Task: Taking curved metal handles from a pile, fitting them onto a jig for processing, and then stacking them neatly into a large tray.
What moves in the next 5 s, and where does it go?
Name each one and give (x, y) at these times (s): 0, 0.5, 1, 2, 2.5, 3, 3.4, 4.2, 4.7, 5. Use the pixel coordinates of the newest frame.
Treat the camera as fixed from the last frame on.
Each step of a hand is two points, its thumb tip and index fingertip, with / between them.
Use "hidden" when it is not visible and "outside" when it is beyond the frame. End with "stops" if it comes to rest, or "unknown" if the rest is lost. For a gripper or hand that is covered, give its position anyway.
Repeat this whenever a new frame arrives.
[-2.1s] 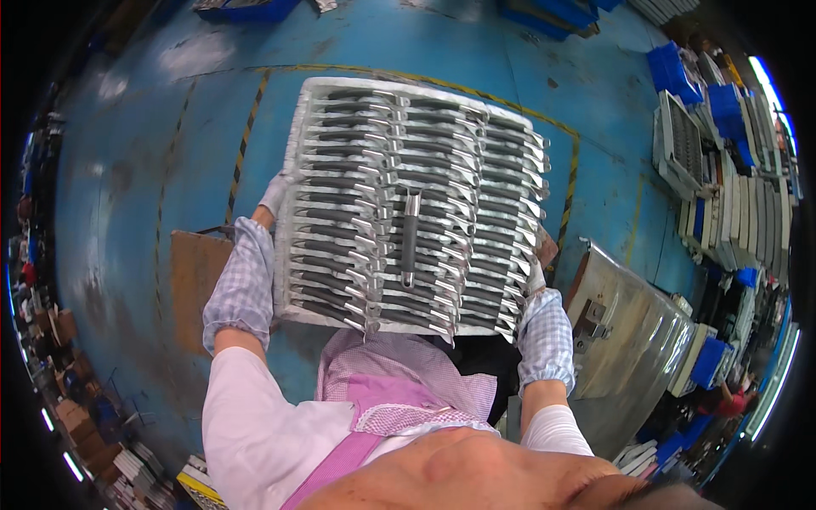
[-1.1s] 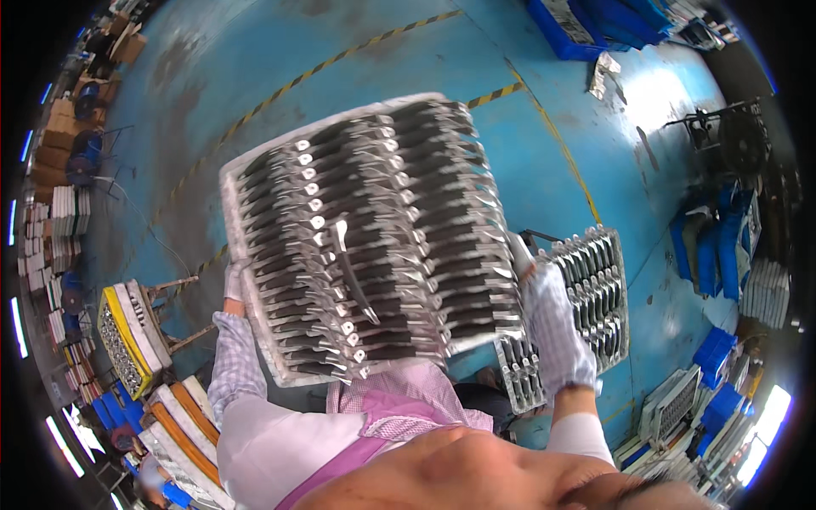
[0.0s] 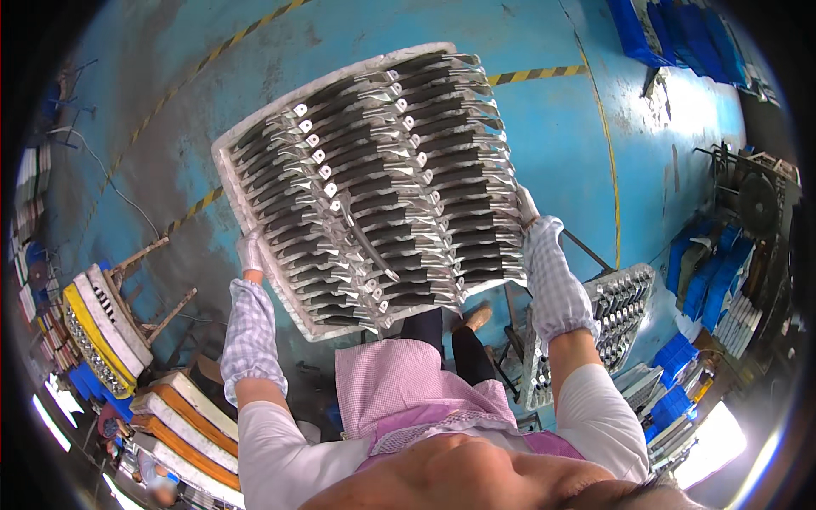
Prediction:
white foam tray of handles: (372, 194) (411, 200) stops
curved metal handle: (365, 240) (354, 230) (313, 214) (330, 208) hidden hidden hidden hidden hidden hidden
curved metal handle: hidden hidden hidden hidden (602, 337) (602, 338) (598, 317) hidden hidden hidden
left hand: (258, 225)/(261, 224) (352, 199)/(353, 184) (341, 217)/(323, 206) (377, 220)/(348, 217) (554, 332)/(557, 318) (583, 338)/(595, 323) (596, 308)/(600, 302) (589, 329)/(593, 317) (554, 399)/(564, 379) (561, 394)/(566, 375)
right hand: (514, 178)/(499, 181) (549, 205)/(542, 203) (536, 351)/(531, 344) (525, 393)/(520, 387) (514, 409)/(507, 402) (532, 444)/(527, 439) (512, 451)/(508, 445) (538, 461)/(535, 455) (536, 438)/(532, 431) (522, 451)/(517, 446)

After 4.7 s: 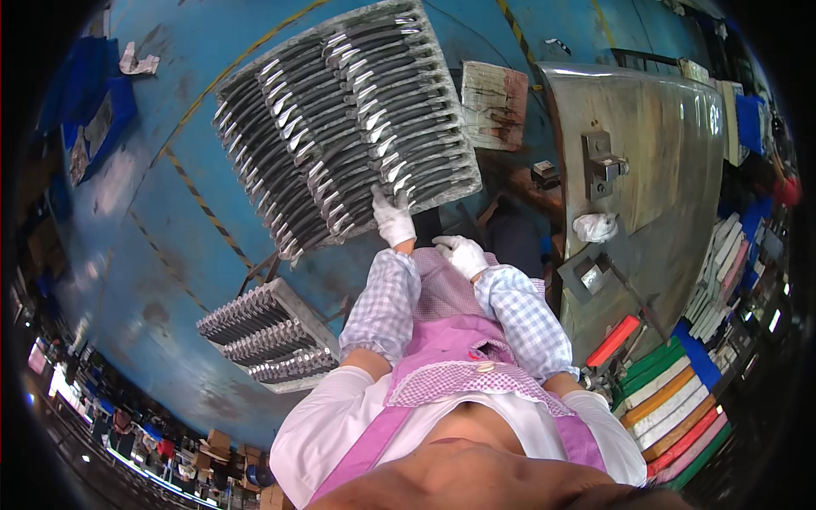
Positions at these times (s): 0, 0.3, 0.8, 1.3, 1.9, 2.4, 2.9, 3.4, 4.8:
curved metal handle: hidden hidden (420, 181) (411, 208) (610, 334) (634, 287) (584, 334) (576, 331) (517, 256)
curved metal handle: hidden hidden hidden (396, 212) (589, 320) (602, 269) (619, 290) stops
curved metal handle: hidden hidden hidden (394, 204) (595, 320) (627, 291) stops
curved metal handle: hidden hidden hidden (401, 203) (601, 322) (631, 299) stops
curved metal handle: hidden hidden hidden (411, 199) (617, 336) (647, 290) (641, 296) stops
left hand: (406, 193)/(376, 184) (398, 183)/(370, 182) (380, 167)/(371, 167) (397, 209)/(385, 199) (632, 323)/(634, 309) (634, 264)/(641, 249) (575, 320)/(582, 312) (568, 301)/(579, 285) (525, 270)/(513, 254)
right hand: (438, 247)/(436, 242) (464, 258)/(463, 255) (496, 255)/(493, 249) (516, 296)/(509, 284) (610, 343)/(616, 316) (639, 289)/(643, 288) (573, 344)/(577, 341) (592, 329)/(591, 316) (561, 310)/(559, 307)

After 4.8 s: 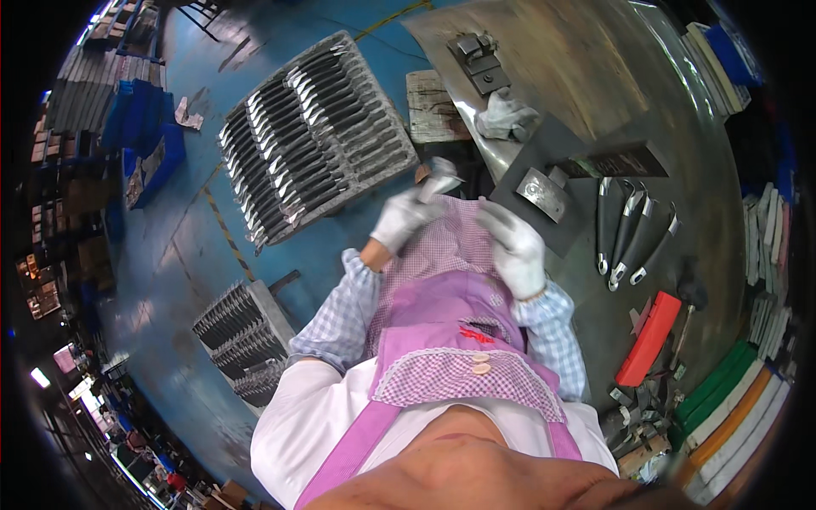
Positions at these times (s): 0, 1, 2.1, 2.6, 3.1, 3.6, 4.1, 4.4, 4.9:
curved metal handle: (602, 226) (612, 232) (579, 189) (559, 180) (563, 171) (371, 144) (388, 157) hidden hidden
left hand: (439, 199)/(433, 194) (475, 203)/(481, 191) (500, 204)/(497, 193) (528, 189)/(509, 182) (519, 188)/(501, 176) (372, 135)/(369, 124) (381, 152)/(380, 147) (382, 160)/(376, 153) (371, 161)/(367, 153)
right hand: (493, 233)/(483, 223) (602, 230)/(598, 231) (548, 187)/(560, 188) (555, 215)/(560, 206) (543, 195)/(547, 179) (544, 242)/(539, 228) (544, 237)/(539, 225) (543, 237)/(538, 225) (599, 235)/(596, 226)

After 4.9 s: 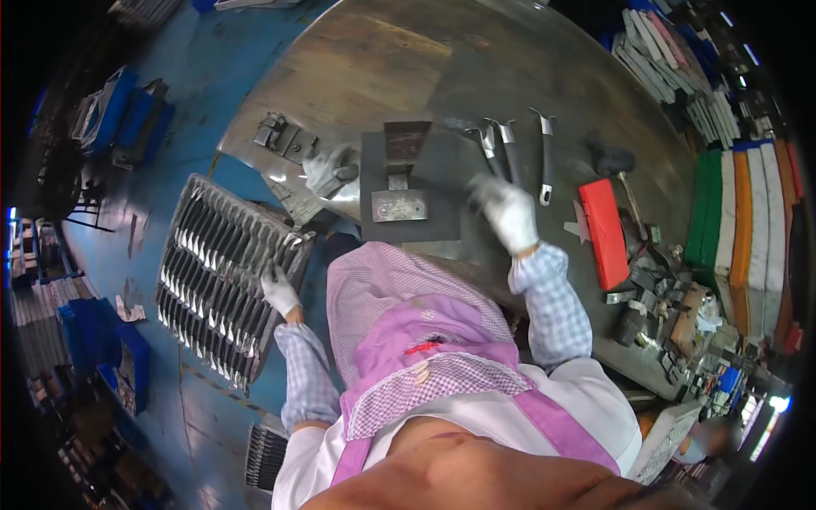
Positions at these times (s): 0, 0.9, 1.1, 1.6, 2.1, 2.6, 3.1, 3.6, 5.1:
curved metal handle: (492, 157) (505, 292) (487, 279) (405, 180) (409, 190) (337, 284) (277, 245) hidden hidden
curved metal handle: (513, 158) (513, 158) (513, 158) (513, 158) (513, 158) (513, 158) (513, 158) (500, 166) (502, 181)
left hand: (276, 265)/(270, 261) (459, 258)/(471, 235) (457, 247)/(464, 233) (369, 219)/(361, 207) (391, 207)/(373, 218) (367, 266)/(357, 230) (274, 253)/(275, 242) (285, 303)/(268, 290) (289, 304)/(288, 299)
right hand: (478, 197)/(473, 190) (499, 324)/(505, 315) (505, 285)/(494, 272) (396, 198)/(407, 186) (426, 210)/(426, 200) (360, 261)/(339, 260) (506, 191)/(506, 184) (509, 189)/(519, 171) (505, 193)/(516, 183)

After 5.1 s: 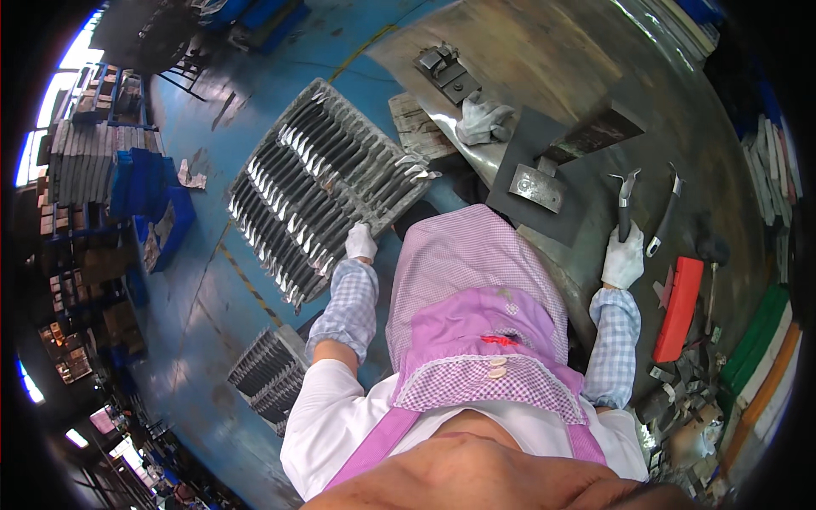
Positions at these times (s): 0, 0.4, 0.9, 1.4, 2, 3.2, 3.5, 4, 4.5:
curved metal handle: (625, 214) (619, 262) (571, 302) (553, 162) (540, 168) (385, 164) hidden hidden hidden
curved metal handle: (667, 214) (667, 214) (667, 214) (667, 214) (667, 214) (670, 204) (668, 213) (586, 305) (566, 236)
left hand: (367, 236)/(368, 231) (390, 228)/(387, 224) (556, 257)/(571, 242) (486, 173)/(484, 166) (512, 179)/(489, 180) (370, 169)/(375, 158) (362, 181)/(362, 176) (537, 252)/(560, 240) (518, 233)/(526, 222)
right hand: (619, 227)/(631, 223) (604, 277)/(597, 276) (599, 292)/(579, 284) (528, 167)/(543, 166) (544, 201)/(546, 190) (655, 208)/(677, 204) (656, 216)/(658, 217) (564, 331)/(569, 330) (536, 243)/(537, 216)

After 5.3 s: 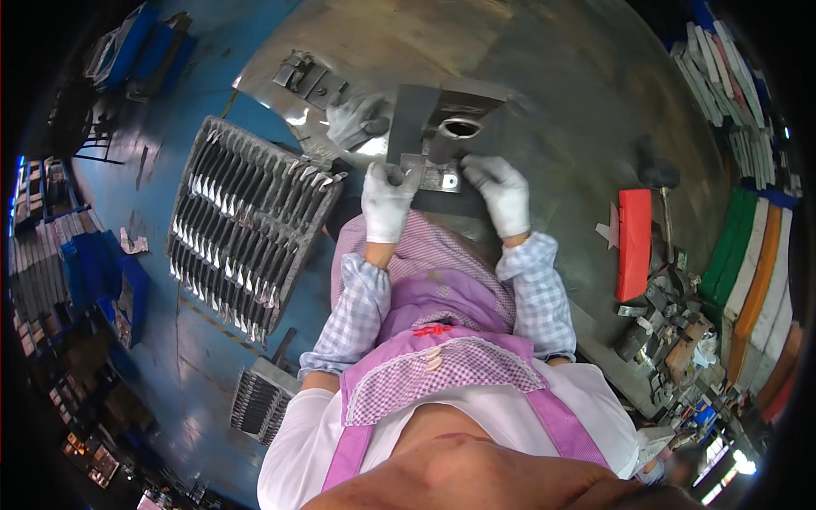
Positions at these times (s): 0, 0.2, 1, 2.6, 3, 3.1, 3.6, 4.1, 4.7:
curved metal handle: (446, 147) (444, 153) (291, 226) hidden hidden hidden hidden hidden hidden
bunch of curved metal handles: hidden hidden hidden hidden (209, 221) (209, 217) (521, 256) (572, 158) (562, 170)
curved metal handle: hidden hidden hidden hidden hidden hidden (536, 244) (601, 144) (500, 278)
left hand: (418, 173)/(396, 178) (414, 170)/(396, 179) (325, 215)/(314, 195) (226, 147)/(234, 141) (180, 190)/(172, 188) (181, 214)/(172, 213) (506, 189)/(496, 176) (532, 126)/(513, 93) (493, 250)/(519, 235)
right hand: (467, 173)/(466, 160) (458, 181)/(459, 173) (430, 200)/(418, 187) (486, 185)/(474, 170) (476, 182)/(465, 171) (481, 182)/(470, 170) (541, 243)/(508, 201) (609, 135)/(617, 133) (499, 301)/(509, 290)

